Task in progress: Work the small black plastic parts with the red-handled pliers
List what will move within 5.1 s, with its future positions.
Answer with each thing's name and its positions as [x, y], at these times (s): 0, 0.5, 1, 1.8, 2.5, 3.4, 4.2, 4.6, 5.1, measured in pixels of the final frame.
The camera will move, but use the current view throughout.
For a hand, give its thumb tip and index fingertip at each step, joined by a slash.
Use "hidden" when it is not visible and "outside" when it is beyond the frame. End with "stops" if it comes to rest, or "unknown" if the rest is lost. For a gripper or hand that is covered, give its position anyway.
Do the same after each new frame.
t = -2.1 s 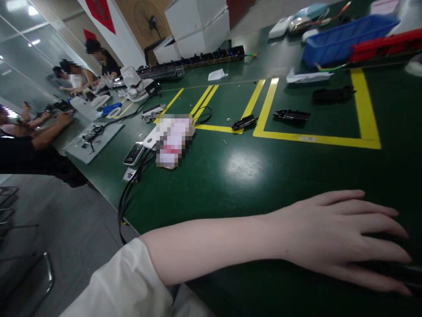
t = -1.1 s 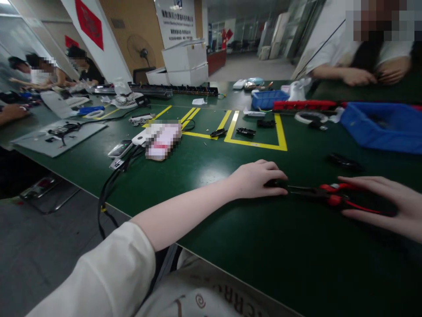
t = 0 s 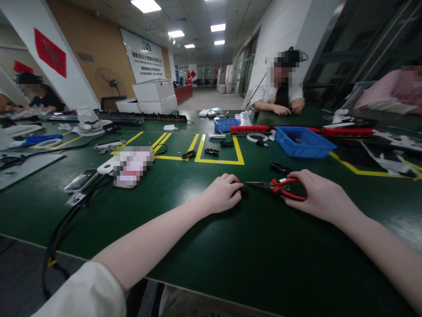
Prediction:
red-handled needle-nose pliers: [277, 187] [279, 187] [279, 191] [279, 191] [277, 193] [277, 195] stops
left hand: [242, 192]/[245, 187] [242, 190]/[245, 187] [243, 193]/[245, 190] [244, 195]/[247, 188] [242, 195]/[244, 189] [249, 203]/[245, 190] [250, 205]/[235, 195] [251, 201]/[236, 196] [251, 200]/[236, 196]
right hand: [284, 195]/[288, 178] [283, 198]/[285, 183] [284, 200]/[284, 185] [285, 198]/[287, 182] [283, 201]/[284, 183] [284, 203]/[284, 186] [282, 202]/[281, 185] [281, 203]/[280, 186] [281, 204]/[283, 189]

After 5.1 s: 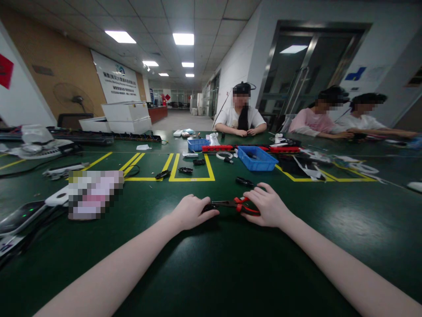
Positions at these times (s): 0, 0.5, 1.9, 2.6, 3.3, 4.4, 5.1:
left hand: [219, 211]/[207, 210] [219, 213]/[208, 211] [220, 214]/[208, 211] [219, 216]/[208, 210] [219, 217]/[209, 210] stops

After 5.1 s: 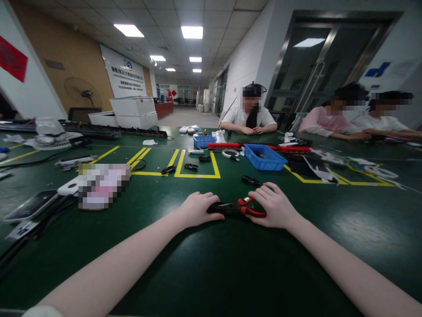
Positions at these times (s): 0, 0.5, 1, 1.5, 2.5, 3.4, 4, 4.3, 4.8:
left hand: [224, 218]/[218, 206] [225, 218]/[218, 206] [225, 218]/[219, 206] [225, 217]/[218, 206] [224, 215]/[219, 206] [224, 215]/[217, 206] [224, 211]/[225, 198] [224, 209]/[225, 198] [223, 208]/[224, 191]

